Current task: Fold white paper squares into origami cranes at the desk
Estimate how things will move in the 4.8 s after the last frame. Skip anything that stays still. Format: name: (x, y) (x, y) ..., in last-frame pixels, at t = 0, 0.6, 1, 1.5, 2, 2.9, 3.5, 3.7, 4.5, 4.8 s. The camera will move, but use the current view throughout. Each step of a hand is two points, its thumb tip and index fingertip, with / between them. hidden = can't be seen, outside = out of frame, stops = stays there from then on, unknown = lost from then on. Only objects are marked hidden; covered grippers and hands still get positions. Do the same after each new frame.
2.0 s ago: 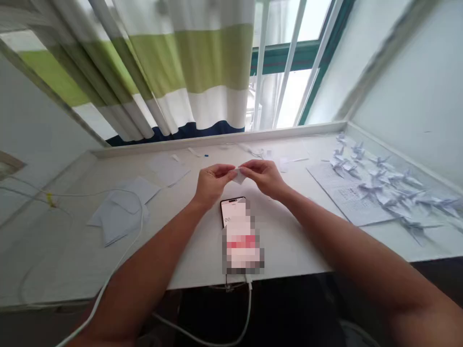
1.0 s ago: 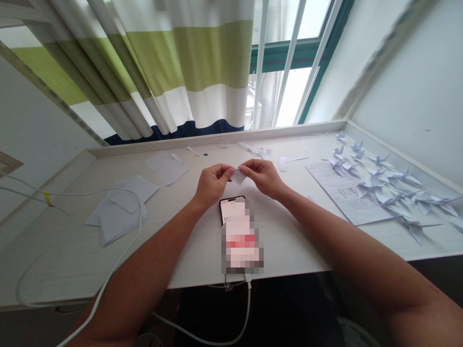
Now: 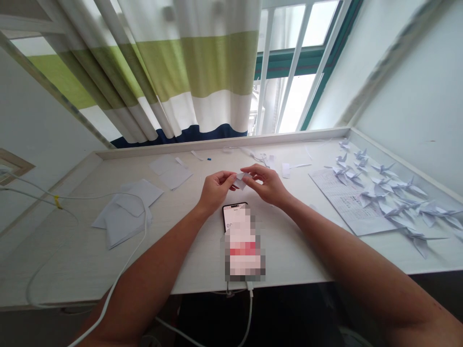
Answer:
left hand: (240, 174)/(239, 177) (248, 184)/(243, 178) (241, 176)/(237, 179) (239, 176)/(242, 173) (241, 181)/(240, 178) (238, 177)/(240, 177) (237, 178)/(237, 178) (237, 182)/(238, 173) stops
right hand: (242, 178)/(239, 173) (242, 174)/(244, 180) (239, 190)/(235, 188) (243, 182)/(240, 185) (241, 181)/(243, 184) (241, 177)/(241, 182) (237, 178)/(238, 181) (239, 181)/(237, 184) (245, 182)/(241, 180) (245, 184)/(245, 183)

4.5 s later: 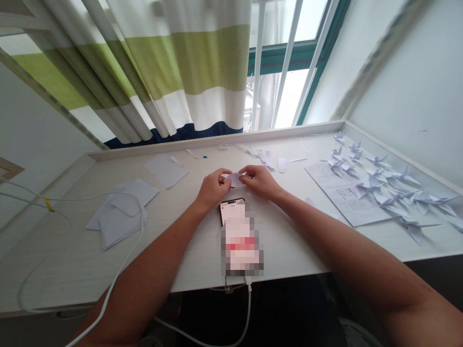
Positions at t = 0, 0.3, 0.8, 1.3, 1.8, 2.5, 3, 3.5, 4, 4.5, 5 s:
left hand: (231, 179)/(234, 174) (233, 180)/(238, 178) (234, 184)/(234, 183) (230, 183)/(229, 184) (227, 182)/(225, 182) (227, 181)/(224, 181) (228, 179)/(226, 176) (226, 180)/(225, 183) (227, 182)/(224, 185) (231, 183)/(230, 184) (226, 184)/(226, 182)
right hand: (241, 177)/(237, 176) (241, 180)/(241, 179) (246, 179)/(239, 180) (244, 186)/(241, 187) (243, 184)/(241, 186) (242, 184)/(241, 186) (242, 184)/(240, 186) (243, 184)/(241, 187) (241, 182)/(237, 176) (240, 182)/(237, 182) (240, 183)/(237, 182)

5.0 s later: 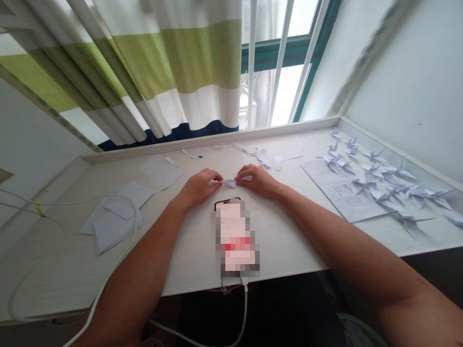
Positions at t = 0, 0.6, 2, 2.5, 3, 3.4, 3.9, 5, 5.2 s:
left hand: (221, 183)/(222, 182) (221, 184)/(220, 184) (224, 186)/(221, 184) (231, 182)/(228, 184) (224, 185)/(217, 187) (226, 184)/(225, 184) (227, 187)/(225, 186) (220, 186)/(222, 181) (220, 182)/(229, 177)

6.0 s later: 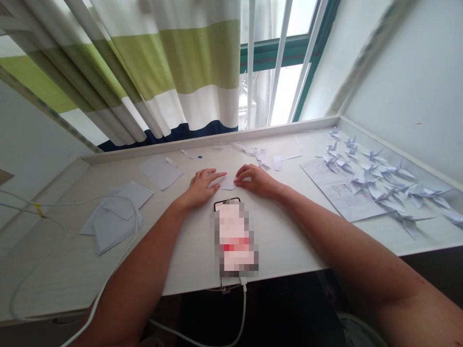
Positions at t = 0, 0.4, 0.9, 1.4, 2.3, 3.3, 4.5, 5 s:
left hand: (218, 184)/(225, 174) (218, 168)/(226, 167) (230, 172)/(230, 171) (229, 173)/(227, 169) (228, 179)/(224, 165) (223, 177)/(222, 167) (216, 184)/(227, 173) (226, 179)/(231, 180)

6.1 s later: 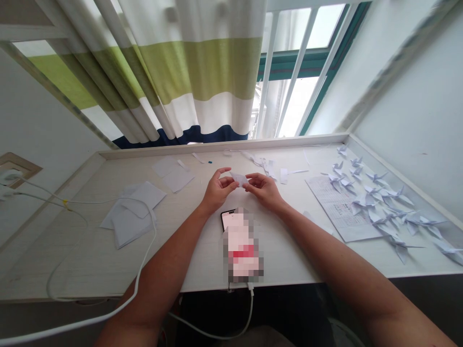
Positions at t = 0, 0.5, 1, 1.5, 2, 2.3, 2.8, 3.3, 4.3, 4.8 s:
partly folded white origami paper: (239, 180) (237, 179) (240, 185) (245, 188) (238, 184) (240, 183) (240, 180) (240, 183) (242, 185) (241, 181)
left hand: (240, 182)/(232, 169) (239, 182)/(233, 169) (243, 184)/(239, 177) (246, 189)/(243, 182) (239, 181)/(237, 178) (243, 187)/(238, 181) (241, 182)/(237, 178) (243, 181)/(237, 175) (243, 182)/(242, 182) (243, 183)/(240, 180)
right hand: (242, 184)/(244, 178) (241, 188)/(235, 179) (243, 181)/(245, 179) (248, 174)/(247, 180) (240, 186)/(240, 185) (241, 186)/(243, 185) stops

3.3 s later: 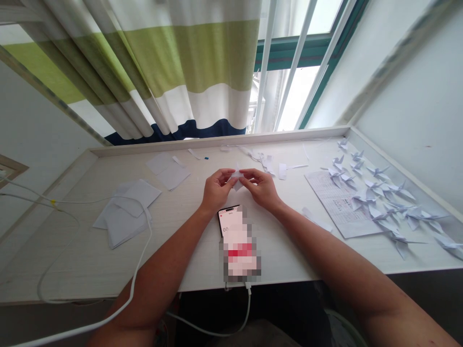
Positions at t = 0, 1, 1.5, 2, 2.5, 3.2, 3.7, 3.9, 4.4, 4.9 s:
left hand: (240, 178)/(234, 171) (240, 179)/(239, 179) (240, 180)/(237, 177) (240, 179)/(233, 176) (240, 179)/(238, 181) stops
right hand: (239, 177)/(238, 173) (244, 181)/(243, 181) (240, 180)/(246, 174) (241, 180)/(244, 173) (242, 179)/(245, 174) (241, 180)/(243, 174) (243, 178)/(245, 172) (241, 180)/(245, 175) (240, 185)/(238, 178) (243, 177)/(244, 178)

